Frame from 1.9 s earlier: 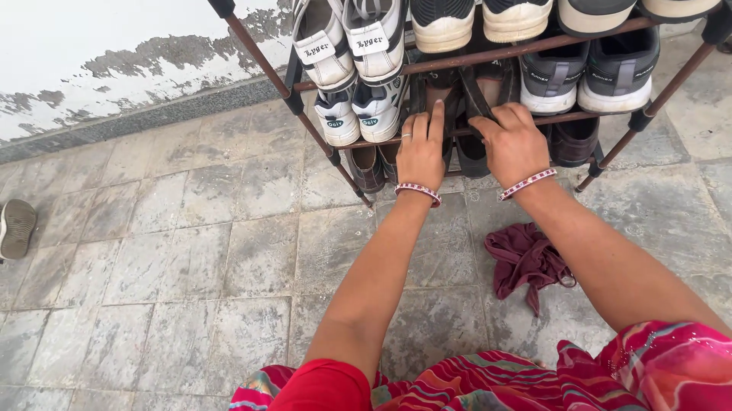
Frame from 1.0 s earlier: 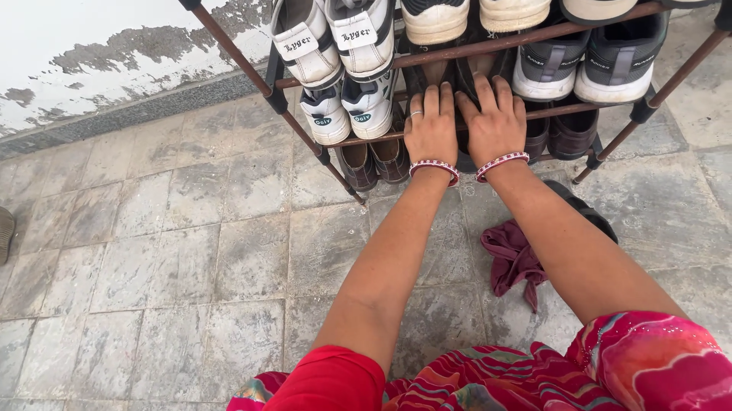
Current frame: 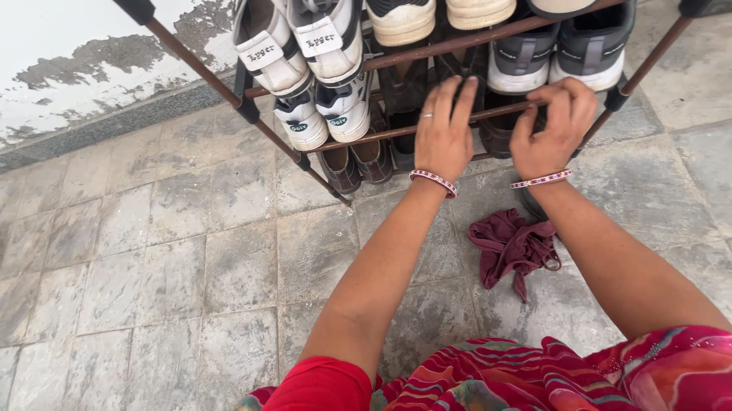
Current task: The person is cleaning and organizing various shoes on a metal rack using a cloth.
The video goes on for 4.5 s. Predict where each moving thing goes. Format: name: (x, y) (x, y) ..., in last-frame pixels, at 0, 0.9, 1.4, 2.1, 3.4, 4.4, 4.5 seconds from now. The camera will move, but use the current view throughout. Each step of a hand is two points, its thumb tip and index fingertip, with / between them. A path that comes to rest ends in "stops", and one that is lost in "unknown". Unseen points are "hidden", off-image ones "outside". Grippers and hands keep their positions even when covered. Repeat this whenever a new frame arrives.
dark brown sandal: (457, 65) (457, 65) (457, 65) (451, 63) (460, 79) stops
dark grey sneaker with white sole: (520, 55) (520, 50) (537, 51) (525, 64) stops
dark grey sneaker with white sole: (592, 48) (579, 51) (583, 54) (592, 27) (583, 59) stops
left hand: (460, 125)/(472, 78) (535, 118)/(541, 71) (526, 74)/(521, 27) (460, 88)/(455, 49) (339, 130)/(308, 89) (502, 154)/(512, 136) (531, 143)/(530, 133)
right hand: (529, 112)/(526, 97) (587, 79)/(604, 35) (619, 72)/(602, 37) (556, 82)/(543, 45) (378, 142)/(361, 103) (516, 153)/(513, 147) (549, 130)/(549, 125)

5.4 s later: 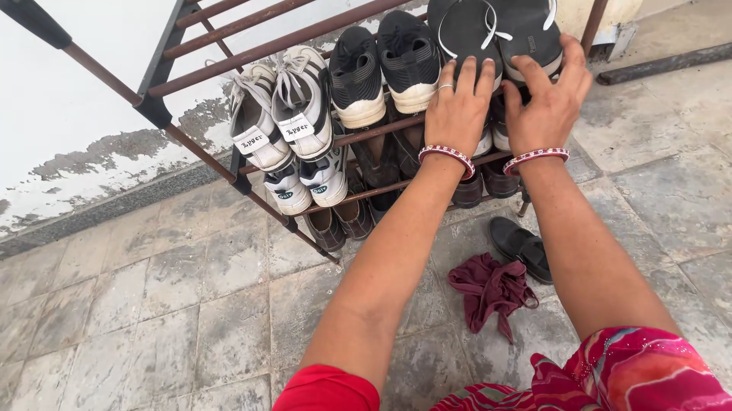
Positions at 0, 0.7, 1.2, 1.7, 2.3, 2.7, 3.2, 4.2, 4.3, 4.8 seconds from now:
black flip-flop with white strap: (467, 37) (452, 116) (426, 210) (358, 199) (361, 145) (367, 135) (375, 160) hidden hidden hidden
black flip-flop with white strap: (527, 29) (520, 110) (499, 184) (435, 187) (416, 134) (416, 134) (412, 158) hidden hidden hidden
maroon cloth: (491, 289) (491, 289) (491, 289) (491, 289) (491, 289) (491, 289) (491, 289) (472, 306) (474, 324) (422, 331)
left hand: (476, 95)/(485, 59) (473, 188)/(481, 164) (435, 302)/(442, 289) (381, 268)/(383, 254) (372, 189)/(377, 169) (381, 184)/(380, 150) (464, 272)/(458, 234) (467, 312)/(463, 290) (462, 312)/(456, 298) (391, 327)/(387, 305)
right hand: (512, 94)/(513, 68) (518, 177)/(526, 166) (511, 262)/(525, 258) (457, 256)/(467, 247) (414, 180)/(422, 169) (419, 190)/(417, 149) (488, 262)/(481, 261) (465, 282)/(473, 278) (458, 274)/(465, 267) (378, 290)/(375, 280)

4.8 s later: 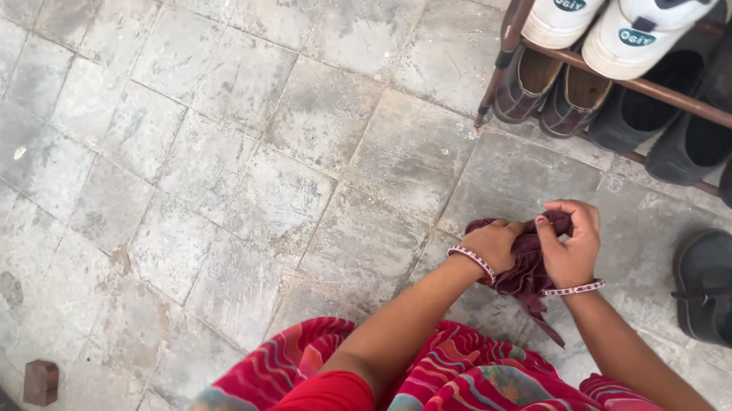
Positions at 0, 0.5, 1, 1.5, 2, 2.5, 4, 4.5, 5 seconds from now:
maroon cloth: (523, 260) outside stops
left hand: (515, 255)/(526, 229) (537, 258)/(531, 258) outside outside outside outside outside outside outside
right hand: (544, 220)/(552, 209) (545, 242)/(537, 227) outside unknown

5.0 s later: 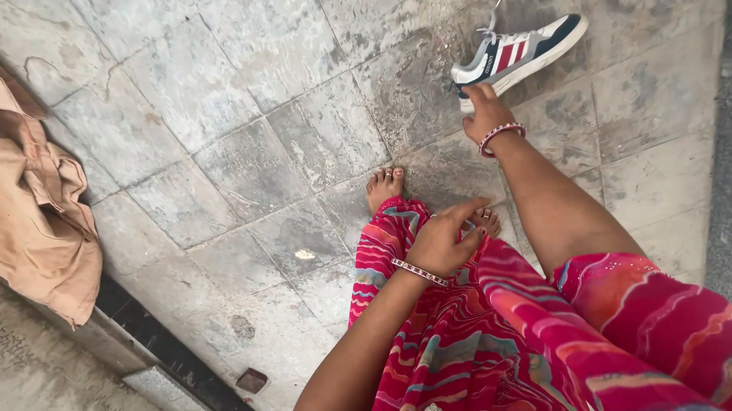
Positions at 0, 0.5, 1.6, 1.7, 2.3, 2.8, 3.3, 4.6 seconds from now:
white sneaker with red stripes: (518, 57) (511, 75) outside outside outside outside outside outside
left hand: (480, 233)/(486, 200) (458, 243)/(469, 208) outside outside outside outside outside outside

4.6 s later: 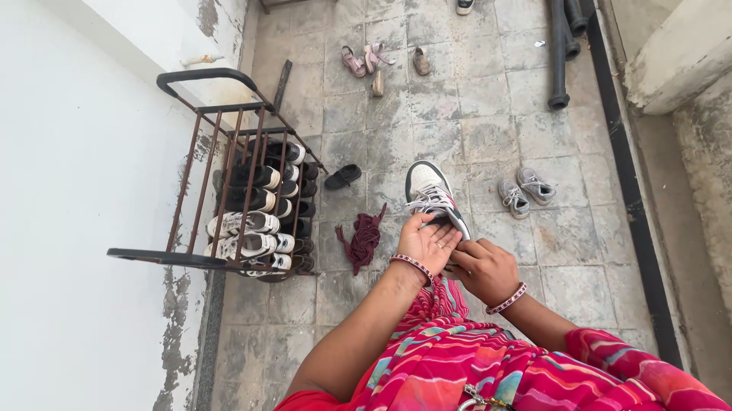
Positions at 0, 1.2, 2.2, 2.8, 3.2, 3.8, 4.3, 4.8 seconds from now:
white sneaker with red stripes: (433, 203) outside (511, 7) (497, 12) (495, 8) (484, 14) outside outside
white sneaker with red stripes: (464, 6) (464, 6) (464, 6) (464, 6) (537, 10) (529, 24) outside outside
left hand: (432, 215)/(450, 217) outside (501, 19)/(508, 23) (497, 29)/(499, 34) (493, 25)/(491, 29) (493, 24)/(484, 29) outside/(463, 1) outside/(409, 13)
right hand: (453, 267)/(452, 257) (533, 30)/(536, 24) outside (531, 20)/(529, 19) (528, 37)/(524, 33) (528, 40)/(528, 42) outside outside

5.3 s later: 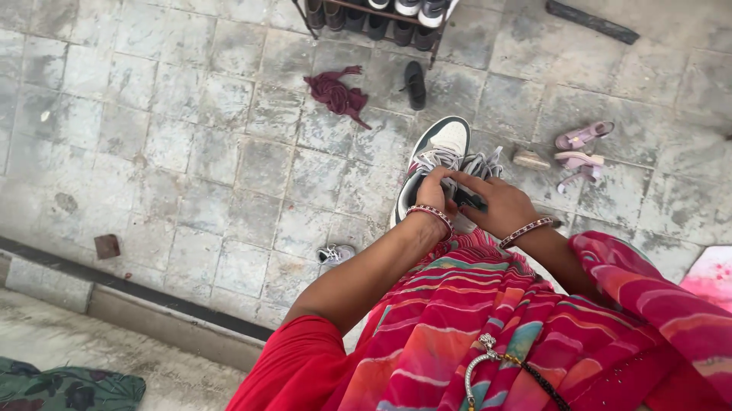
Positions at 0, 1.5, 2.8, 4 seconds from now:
maroon cloth: (337, 94) (337, 94) (314, 90) (350, 72)
white sneaker with red stripes: (432, 166) (305, 74) (351, 96) (352, 105)
white sneaker with red stripes: (478, 177) (334, 84) (369, 94) (370, 111)
left hand: (446, 168)/(445, 176) (304, 87)/(304, 89) (338, 93)/(335, 80) (351, 132)/(361, 123)
right hand: (463, 212)/(454, 173) (323, 91)/(330, 82) (356, 112)/(360, 105) (353, 84)/(343, 69)

